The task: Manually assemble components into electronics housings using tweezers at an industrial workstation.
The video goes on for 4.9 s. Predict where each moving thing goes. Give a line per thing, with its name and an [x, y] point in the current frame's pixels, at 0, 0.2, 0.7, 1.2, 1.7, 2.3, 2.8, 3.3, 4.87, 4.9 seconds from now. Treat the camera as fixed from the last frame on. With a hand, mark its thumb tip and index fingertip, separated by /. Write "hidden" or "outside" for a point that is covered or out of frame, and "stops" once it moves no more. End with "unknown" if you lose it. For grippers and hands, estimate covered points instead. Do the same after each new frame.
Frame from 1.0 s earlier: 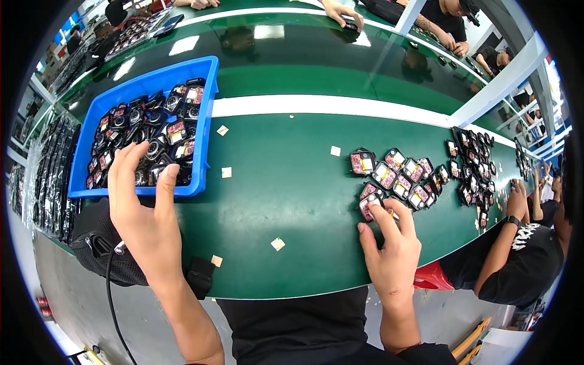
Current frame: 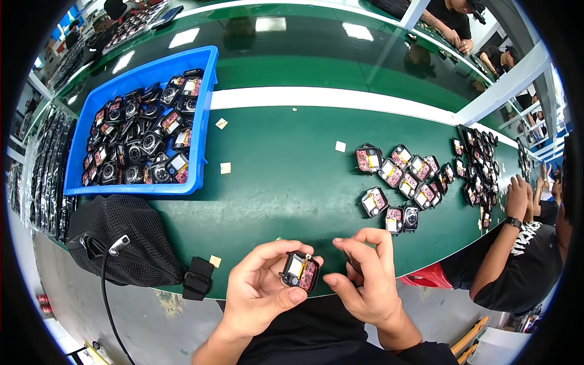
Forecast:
black watch housing with pink circuit board: [299, 271] [300, 271] [305, 275] [306, 275] [304, 274] [302, 271] [302, 271] [171, 161] [177, 165] [177, 165]
black watch housing with pink circuit board: [374, 202] [374, 202] [374, 202] [374, 202] [374, 202] [374, 202] [374, 202] [366, 220] [306, 280] [306, 280]
metal tweezers: [351, 261] [332, 269] [319, 262] [321, 264] [321, 265] [316, 261] [316, 261] [354, 239] [323, 267] [323, 267]
left hand: [307, 297]/[298, 241] [309, 300]/[293, 246] [315, 301]/[297, 250] [315, 301]/[300, 251] [314, 297]/[298, 247] [311, 294]/[297, 245] [311, 293]/[295, 245] [183, 171]/[155, 142] [316, 305]/[296, 255] [316, 305]/[297, 256]
right hand: [321, 279]/[340, 243] [330, 271]/[333, 252] [329, 268]/[330, 257] [328, 269]/[328, 260] [329, 271]/[331, 258] [326, 266]/[326, 254] [327, 266]/[327, 252] [351, 247]/[362, 231] [330, 271]/[335, 261] [331, 270]/[336, 260]

